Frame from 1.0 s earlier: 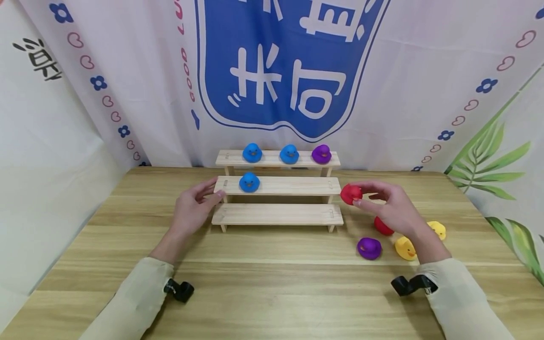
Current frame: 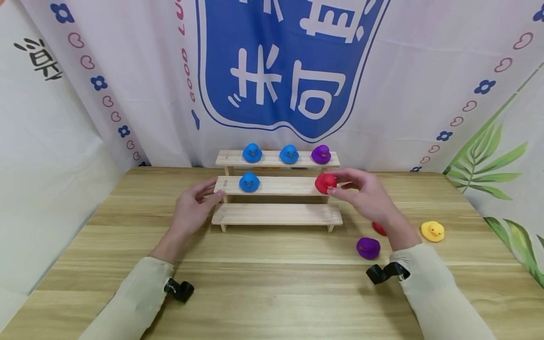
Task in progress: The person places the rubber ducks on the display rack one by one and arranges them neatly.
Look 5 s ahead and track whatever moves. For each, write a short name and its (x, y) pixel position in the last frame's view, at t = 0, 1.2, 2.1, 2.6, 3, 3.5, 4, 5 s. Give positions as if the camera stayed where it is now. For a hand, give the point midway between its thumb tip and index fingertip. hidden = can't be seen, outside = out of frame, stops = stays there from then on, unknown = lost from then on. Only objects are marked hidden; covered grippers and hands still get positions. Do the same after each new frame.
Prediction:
red rubber duck: (326, 183) (294, 181) (289, 182) stops
right hand: (319, 183) (288, 179) (282, 181) (282, 182) (282, 181) (281, 181) (285, 179) (310, 180)

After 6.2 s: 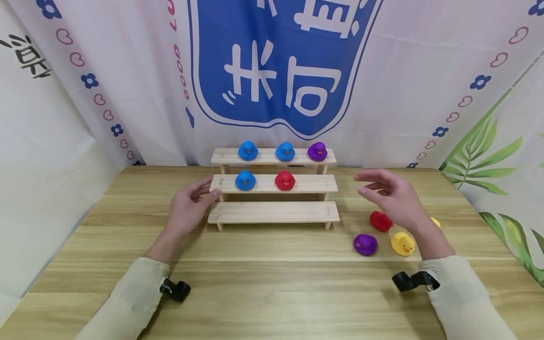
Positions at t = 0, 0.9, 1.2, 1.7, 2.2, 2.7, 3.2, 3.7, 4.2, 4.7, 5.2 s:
red rubber duck: (381, 222) (381, 222) (381, 222) (381, 222) (381, 221) (377, 217) (374, 206) (373, 197) (365, 194) (356, 188) (341, 180)
right hand: (349, 182) (372, 197) (376, 207) (375, 216) (373, 220) (369, 217) (366, 207) (366, 197) (358, 194) (348, 186) (334, 178)

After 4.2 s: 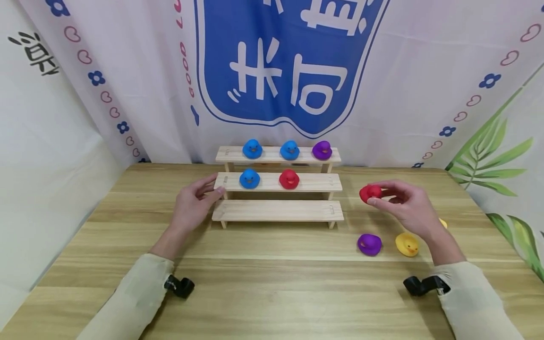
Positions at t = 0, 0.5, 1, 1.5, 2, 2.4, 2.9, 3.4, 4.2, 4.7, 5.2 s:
red rubber duck: (371, 194) (361, 187) (346, 179) (334, 176) (326, 177) stops
right hand: (363, 193) (353, 185) (338, 177) (325, 176) (316, 176) (314, 177) (313, 178) (313, 179) (321, 177) (327, 175) (341, 176)

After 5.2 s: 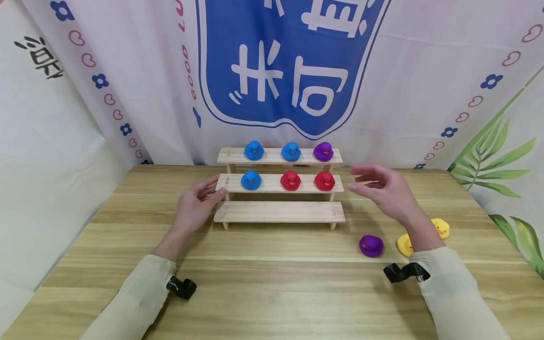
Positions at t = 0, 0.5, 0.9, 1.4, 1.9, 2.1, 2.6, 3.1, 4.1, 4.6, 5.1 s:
yellow rubber duck: (439, 228) (439, 228) (439, 228) (439, 228) (439, 228) (439, 228) (439, 228) (437, 228) (435, 230) (430, 229) (421, 217)
right hand: (343, 177) (362, 181) (382, 187) (404, 194) (415, 203) (423, 209) (432, 219) (428, 222) (425, 226) (422, 224) (414, 215)

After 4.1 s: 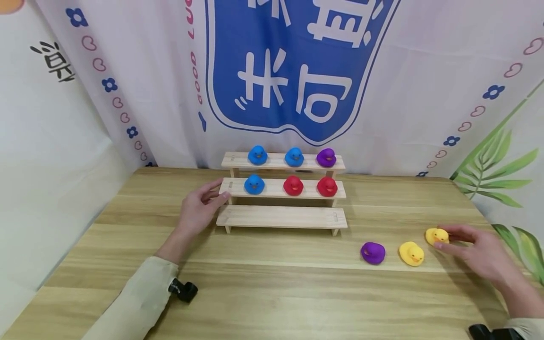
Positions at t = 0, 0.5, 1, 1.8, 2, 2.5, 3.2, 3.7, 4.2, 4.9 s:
yellow rubber duck: (437, 237) (433, 236) (424, 224) (399, 210) (391, 207) (366, 203) (336, 202) (319, 205) (301, 208) (274, 213)
right hand: (427, 233) (424, 232) (416, 222) (392, 207) (382, 204) (358, 202) (330, 202) (313, 205) (294, 208) (267, 213)

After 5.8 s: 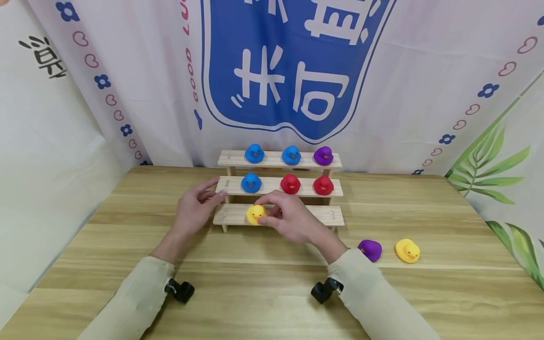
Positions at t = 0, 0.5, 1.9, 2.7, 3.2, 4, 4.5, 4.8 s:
right hand: (249, 214) (245, 214) (255, 212) (287, 212) (315, 210) (354, 215) (360, 226) (361, 231)

